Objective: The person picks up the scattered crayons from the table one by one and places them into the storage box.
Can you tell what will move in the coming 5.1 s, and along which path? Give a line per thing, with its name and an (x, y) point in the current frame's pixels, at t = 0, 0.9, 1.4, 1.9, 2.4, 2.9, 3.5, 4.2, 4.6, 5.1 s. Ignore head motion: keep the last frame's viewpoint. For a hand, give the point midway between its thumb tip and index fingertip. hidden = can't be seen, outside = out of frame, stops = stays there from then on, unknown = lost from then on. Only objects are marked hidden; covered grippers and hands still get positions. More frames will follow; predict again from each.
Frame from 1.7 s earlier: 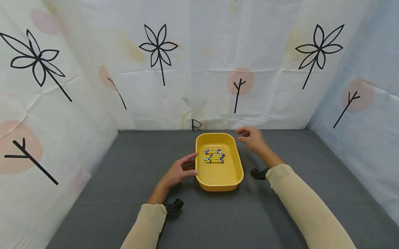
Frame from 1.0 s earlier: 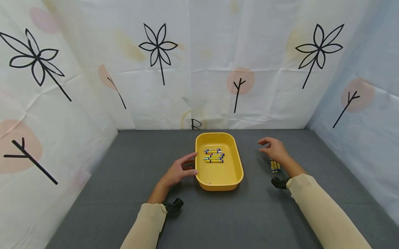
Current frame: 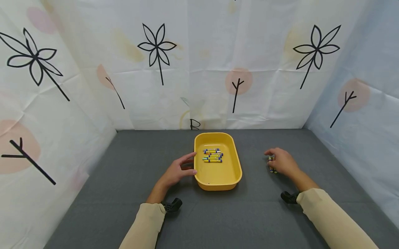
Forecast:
yellow-wrapped crayon with a pale tip: (271, 164) (257, 157) (244, 141) (227, 135) (217, 139) (210, 149) stops
right hand: (266, 160) (255, 153) (240, 137) (223, 132) (214, 138) (210, 140) (218, 134) (246, 136) (260, 145) (268, 154)

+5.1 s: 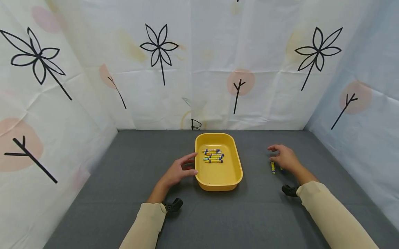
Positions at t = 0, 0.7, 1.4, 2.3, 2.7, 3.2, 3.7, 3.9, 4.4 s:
yellow crayon: (273, 167) (269, 164) (258, 150) (222, 135) (213, 146) stops
right hand: (269, 155) (266, 161) (256, 149) (220, 134) (212, 135) (217, 135) (228, 132) (234, 134) (252, 142)

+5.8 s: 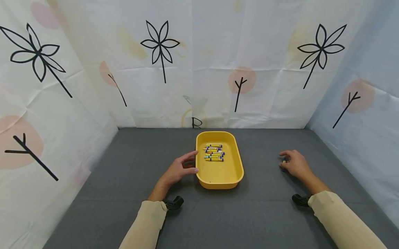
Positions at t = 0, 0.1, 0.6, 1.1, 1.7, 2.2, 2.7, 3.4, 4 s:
blue crayon with a yellow wrapper: (284, 163) (284, 163) (280, 160) (265, 147) (238, 133) (220, 139) (213, 153) (212, 178) (212, 178)
right hand: (280, 161) (281, 161) (277, 155) (263, 143) (237, 131) (218, 138) (212, 151) (212, 151) (213, 148)

